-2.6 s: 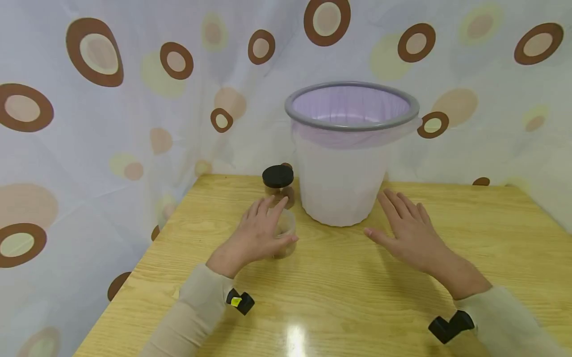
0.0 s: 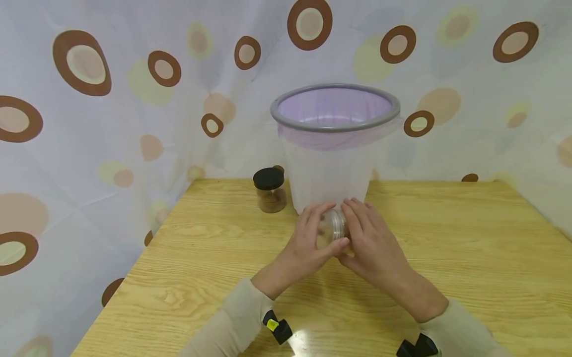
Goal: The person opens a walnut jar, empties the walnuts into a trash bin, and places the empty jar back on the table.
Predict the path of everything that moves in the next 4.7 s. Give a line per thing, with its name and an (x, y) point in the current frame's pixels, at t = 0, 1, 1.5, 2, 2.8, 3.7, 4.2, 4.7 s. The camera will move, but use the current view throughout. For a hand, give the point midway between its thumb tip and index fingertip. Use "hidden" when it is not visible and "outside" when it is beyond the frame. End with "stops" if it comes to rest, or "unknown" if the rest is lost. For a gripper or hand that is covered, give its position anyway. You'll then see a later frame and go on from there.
clear plastic jar: (346, 227) (342, 221) (338, 221) (335, 220) (333, 229) stops
clear round jar lid: (333, 225) (333, 217) (330, 218) (326, 218) (320, 228) (323, 231) stops
left hand: (346, 220) (342, 208) (337, 211) (338, 210) (337, 224) (338, 229) (330, 221) (338, 231)

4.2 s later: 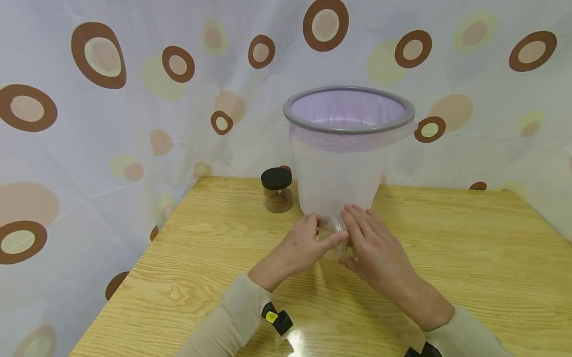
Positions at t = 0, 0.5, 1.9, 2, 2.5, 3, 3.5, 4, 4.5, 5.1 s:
clear plastic jar: (343, 237) (346, 235) (345, 236) (345, 236) (346, 235) (347, 236) (345, 235) (348, 232) (356, 229) (370, 225)
clear round jar lid: (332, 235) (335, 235) (334, 237) (334, 237) (333, 236) (335, 237) (324, 235) (313, 235) (301, 238) (288, 240)
walnut: hidden hidden hidden hidden hidden hidden hidden (346, 238) (351, 237) (361, 232)
left hand: (340, 224) (349, 233) (345, 235) (345, 234) (347, 229) (348, 236) (341, 232) (332, 232) (320, 235) (308, 239)
right hand: (347, 236) (348, 234) (348, 236) (347, 236) (348, 236) (350, 237) (350, 234) (358, 232) (364, 229) (373, 224)

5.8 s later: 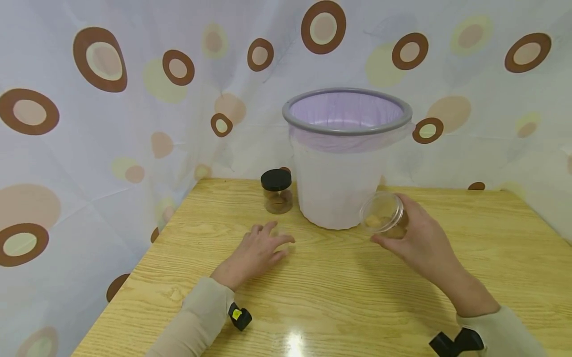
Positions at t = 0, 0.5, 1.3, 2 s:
clear plastic jar: (383, 217) (396, 212) (411, 199) (424, 175)
walnut: (373, 221) (385, 215) (397, 200) (409, 179)
left hand: (298, 244) (294, 242) (289, 182) (294, 118)
right hand: (383, 217) (394, 212) (412, 199) (423, 174)

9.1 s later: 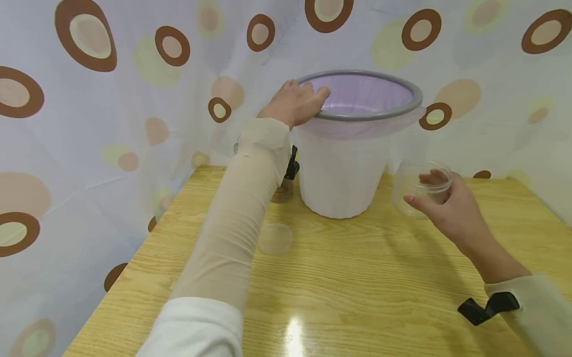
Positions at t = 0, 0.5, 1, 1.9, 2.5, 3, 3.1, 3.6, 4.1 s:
clear plastic jar: (422, 188) (417, 206) (411, 213) (414, 208) stops
right hand: (420, 183) (413, 201) (410, 208) (411, 199) (414, 202) (422, 198) (423, 196) (422, 187) (397, 189)

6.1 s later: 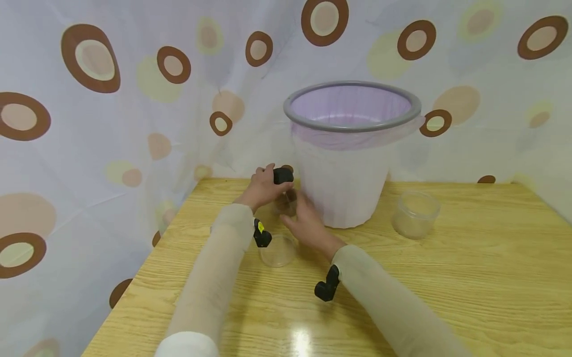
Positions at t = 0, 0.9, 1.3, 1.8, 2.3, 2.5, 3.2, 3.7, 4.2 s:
small jar with black lid: (284, 190) (271, 191) (270, 198) (286, 215) (311, 229) (321, 232) (343, 248) (341, 238) (345, 243)
left hand: (289, 173) (277, 181) (278, 186) (294, 203) (321, 218) (333, 218) (356, 234) (351, 219) (358, 239)
right hand: (293, 200) (282, 193) (284, 199) (295, 214) (316, 233) (326, 235) (339, 255) (337, 238) (346, 242)

